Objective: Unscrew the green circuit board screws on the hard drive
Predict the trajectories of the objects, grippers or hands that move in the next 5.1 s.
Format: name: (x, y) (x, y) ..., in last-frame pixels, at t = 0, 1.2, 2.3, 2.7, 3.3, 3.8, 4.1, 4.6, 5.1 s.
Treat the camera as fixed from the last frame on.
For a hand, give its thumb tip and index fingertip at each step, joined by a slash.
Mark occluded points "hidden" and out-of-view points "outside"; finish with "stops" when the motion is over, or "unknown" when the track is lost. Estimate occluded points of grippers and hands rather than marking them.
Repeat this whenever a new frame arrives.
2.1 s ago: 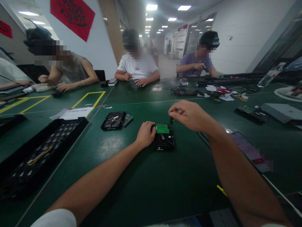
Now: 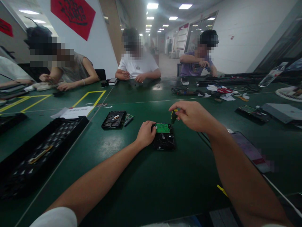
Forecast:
right hand: (178, 111)/(169, 112) (174, 112)/(170, 112) (174, 113)/(170, 114) (172, 114)/(173, 114) (175, 112)/(170, 114) stops

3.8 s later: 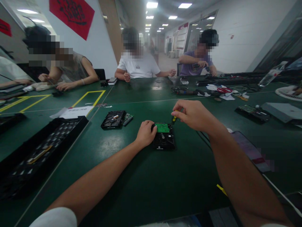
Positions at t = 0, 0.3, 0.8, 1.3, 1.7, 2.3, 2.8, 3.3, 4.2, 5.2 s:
yellow and black screwdriver: (174, 119) (172, 117) (174, 117) (173, 118) (173, 118) (172, 117) (173, 117) (171, 118) (171, 118) (171, 111)
left hand: (156, 126)/(156, 124) (156, 126)/(156, 124) (156, 126)/(156, 124) (156, 126)/(156, 124) (156, 126)/(156, 124) (156, 126)/(156, 124) (156, 126)/(155, 122) (155, 125)/(156, 122) (150, 148)/(161, 125) (173, 117)/(163, 121)
right hand: (173, 113)/(174, 113) (174, 113)/(168, 114) (174, 114)/(172, 112) (174, 113)/(170, 113) (172, 114)/(174, 113) (174, 114)/(170, 111) (173, 113)/(171, 111) (170, 112)/(170, 114) (171, 113)/(169, 112) (171, 111)/(168, 112)

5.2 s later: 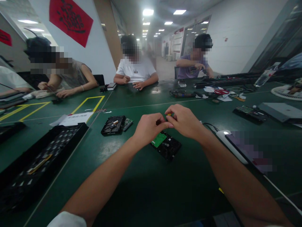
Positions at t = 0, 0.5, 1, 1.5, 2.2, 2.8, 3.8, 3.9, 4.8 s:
yellow and black screwdriver: (169, 116) (164, 122) (165, 121) (162, 121) (161, 118) (165, 123) (163, 122) (163, 122) (158, 120)
black hard drive with green circuit board: (166, 145) (166, 145) (162, 144) (167, 139) (166, 139) (170, 141) (167, 137) (167, 137) (165, 134)
left hand: (171, 122)/(162, 126) (170, 114)/(167, 115) (171, 114)/(173, 114) (164, 114)/(170, 109) (170, 115)/(165, 114) (168, 117)/(173, 122) (172, 120)/(169, 118) (172, 119)/(170, 122) (162, 112)/(163, 115)
right hand: (169, 116)/(166, 117) (167, 121)/(168, 113) (161, 160)/(170, 140) (179, 146)/(170, 127) (177, 131)/(175, 132) (173, 133)/(176, 128) (169, 138)/(174, 132) (168, 139)/(173, 134) (169, 136)/(172, 128)

